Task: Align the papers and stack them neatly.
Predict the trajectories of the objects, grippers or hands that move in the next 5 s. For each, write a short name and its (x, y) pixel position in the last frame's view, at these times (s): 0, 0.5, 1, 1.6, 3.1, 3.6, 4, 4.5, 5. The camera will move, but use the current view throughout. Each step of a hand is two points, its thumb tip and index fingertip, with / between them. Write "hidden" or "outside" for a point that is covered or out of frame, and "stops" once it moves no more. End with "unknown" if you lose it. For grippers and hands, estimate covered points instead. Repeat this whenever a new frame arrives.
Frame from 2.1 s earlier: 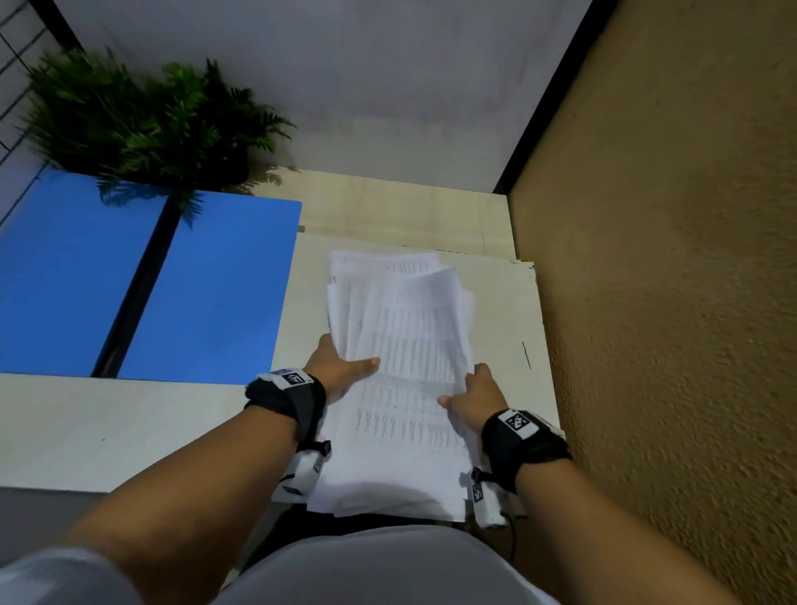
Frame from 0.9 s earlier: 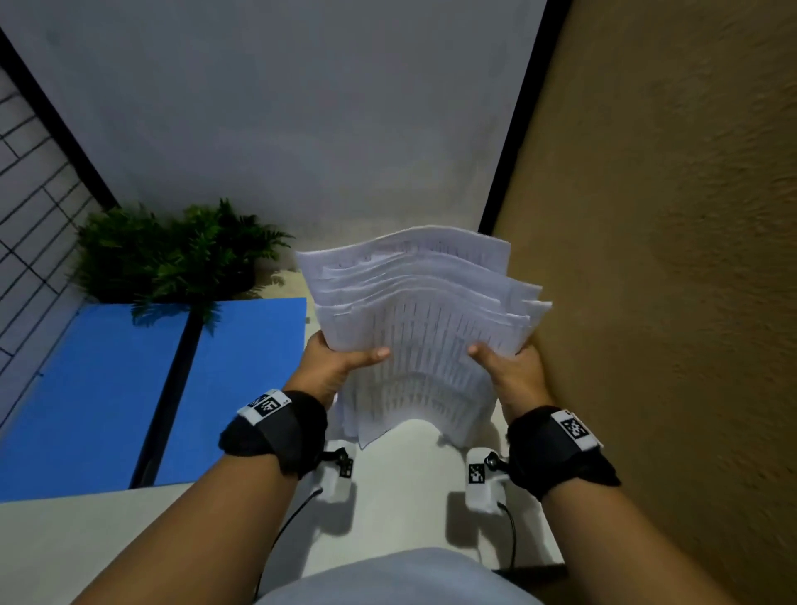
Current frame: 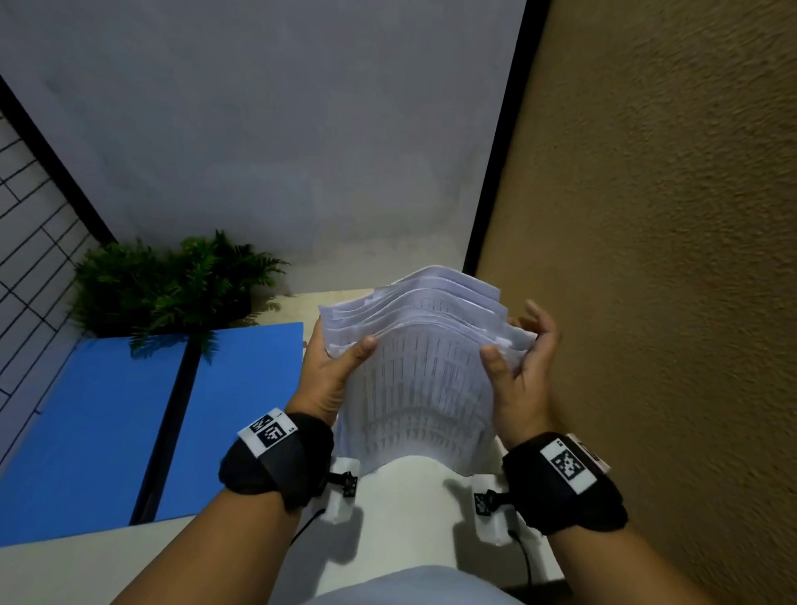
stack of printed white papers: (420, 368) (415, 383) (414, 388) (406, 388) (411, 387) (418, 385) (420, 386) (421, 387) (416, 394)
left hand: (376, 338)/(360, 306) (350, 318)/(341, 302) (361, 318)/(364, 308) (312, 317)/(337, 326) (325, 326)/(333, 321) (389, 369)/(362, 329) (395, 376)/(381, 348) (391, 377)/(365, 344) (390, 369)/(366, 338)
right hand: (490, 350)/(529, 301) (490, 344)/(496, 331) (484, 343)/(486, 328) (481, 339)/(476, 326) (455, 363)/(477, 325) (456, 367)/(500, 319) (449, 392)/(459, 365) (461, 387)/(489, 341) (455, 358)/(504, 328)

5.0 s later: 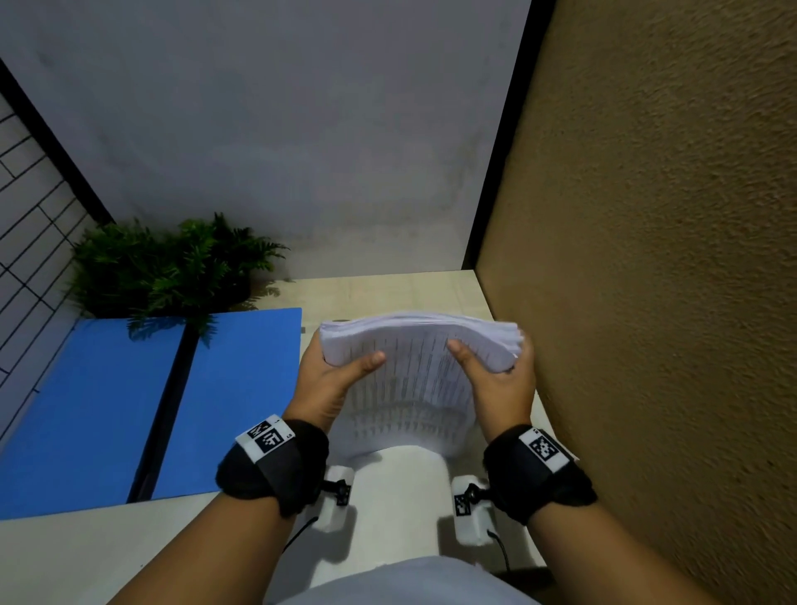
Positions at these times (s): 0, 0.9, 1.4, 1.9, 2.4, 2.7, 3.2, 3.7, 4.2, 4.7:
stack of printed white papers: (411, 382) (410, 369) (412, 357) (414, 344) (419, 354) (420, 369) (416, 369) (420, 364) (419, 353) (424, 358)
left hand: (385, 355)/(363, 325) (400, 369)/(350, 304) (402, 362)/(349, 294) (400, 350)/(356, 300) (388, 335)/(374, 316) (395, 363)/(365, 326) (370, 310)/(356, 299) (395, 333)/(354, 290) (413, 345)/(358, 292) (397, 337)/(381, 320)
right hand: (451, 346)/(502, 317) (459, 326)/(469, 316) (455, 316)/(469, 309) (451, 318)/(501, 287) (452, 345)/(459, 323) (451, 371)/(469, 333) (465, 336)/(522, 290) (467, 322)/(483, 304) (452, 325)/(471, 314) (453, 344)/(466, 324)

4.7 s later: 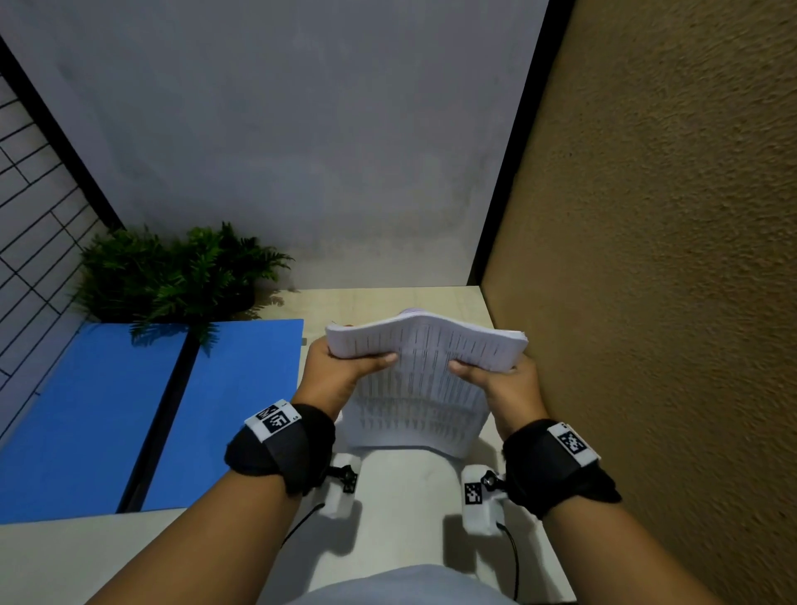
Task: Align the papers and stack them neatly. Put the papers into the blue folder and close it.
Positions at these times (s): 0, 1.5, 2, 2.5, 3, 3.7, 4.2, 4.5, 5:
stack of printed white papers: (420, 380) (418, 381) (414, 417) (415, 435) (400, 436) (332, 386) (269, 415) (251, 442) (253, 456)
blue folder with black spine: (162, 415) (162, 415) (162, 415) (162, 415) (162, 415) (169, 406) (182, 468) (188, 470) (170, 477)
left hand: (393, 358)/(379, 340) (349, 397)/(329, 373) (349, 421)/(332, 402) (351, 441)/(334, 413) (348, 437)/(340, 415) (149, 475)/(122, 478) (176, 564)/(163, 572) (124, 549)/(117, 532) outside
right hand: (450, 368)/(465, 347) (486, 400)/(504, 378) (491, 423)/(501, 403) (486, 446)/(503, 409) (480, 439)/(476, 414) (364, 395)/(367, 381) (299, 417)/(305, 403) (276, 439)/(288, 428) (277, 444)/(314, 426)

